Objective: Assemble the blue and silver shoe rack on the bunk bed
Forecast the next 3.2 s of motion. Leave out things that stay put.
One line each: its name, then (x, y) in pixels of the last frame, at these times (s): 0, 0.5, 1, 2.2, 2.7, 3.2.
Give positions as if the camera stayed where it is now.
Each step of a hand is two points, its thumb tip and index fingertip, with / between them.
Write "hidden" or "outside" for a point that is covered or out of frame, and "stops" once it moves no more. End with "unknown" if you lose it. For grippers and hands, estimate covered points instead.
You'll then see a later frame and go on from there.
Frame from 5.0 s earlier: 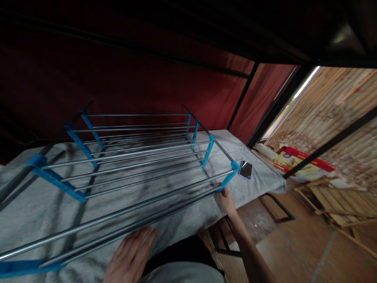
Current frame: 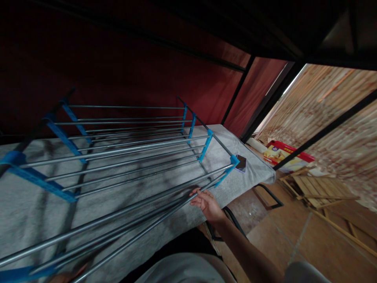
blue and silver shoe rack: (135, 157) (135, 157) (135, 157) (120, 172) stops
silver metal rod: (159, 222) (152, 230) (136, 245) (138, 237) (132, 237) (130, 239)
right hand: (199, 192)/(195, 193) (183, 216)/(177, 222) (137, 261)/(118, 258) (85, 262)/(64, 259) (37, 277)/(8, 269) outside

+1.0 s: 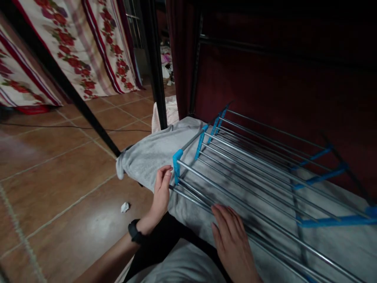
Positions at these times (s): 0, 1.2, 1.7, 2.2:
blue and silver shoe rack: (256, 179) (243, 165) stops
silver metal rod: (224, 220) (222, 215) (219, 210) (219, 211)
left hand: (169, 172)/(172, 170) (173, 154)/(186, 170) unknown
right hand: (215, 229)/(210, 212) (196, 194)/(191, 182) (184, 180)/(181, 167) (181, 178)/(179, 166)

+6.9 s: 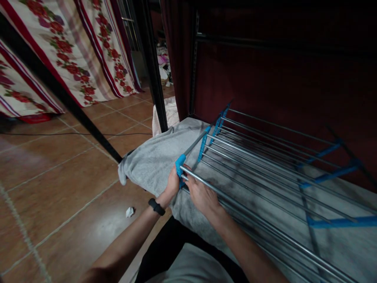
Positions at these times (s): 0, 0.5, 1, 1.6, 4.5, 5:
blue and silver shoe rack: (259, 181) (260, 172) (261, 164) (255, 163) (270, 182) (269, 192)

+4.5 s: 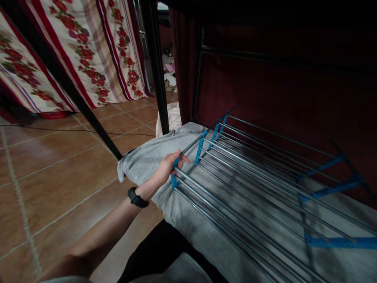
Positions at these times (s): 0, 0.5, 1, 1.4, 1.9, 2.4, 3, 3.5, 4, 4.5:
blue and silver shoe rack: (256, 189) (255, 198) (253, 189) (247, 179) stops
silver metal rod: (224, 234) (224, 234) (224, 234) (229, 237) (229, 236) (225, 232) (229, 233) (229, 232) (219, 224) (218, 222)
left hand: (182, 151)/(189, 163) (170, 145)/(188, 157) (176, 193)/(180, 184) (180, 190)/(181, 184) (179, 189)/(180, 187) (178, 191)/(176, 187) (178, 193)/(177, 185) (178, 192)/(177, 184) (172, 206)/(178, 202) (186, 202)/(196, 200)

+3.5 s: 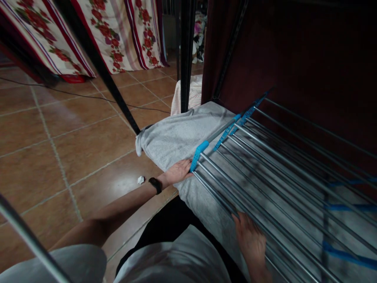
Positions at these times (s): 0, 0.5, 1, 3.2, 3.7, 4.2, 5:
silver metal rod: (244, 224) (243, 216) (246, 218) (238, 220) (230, 215) (238, 217) (241, 223)
left hand: (194, 175)/(193, 167) (188, 187)/(195, 185) (202, 187)/(212, 186) unknown
right hand: (235, 217)/(237, 217) (235, 224)/(230, 211) (281, 278)/(278, 263) outside outside outside unknown

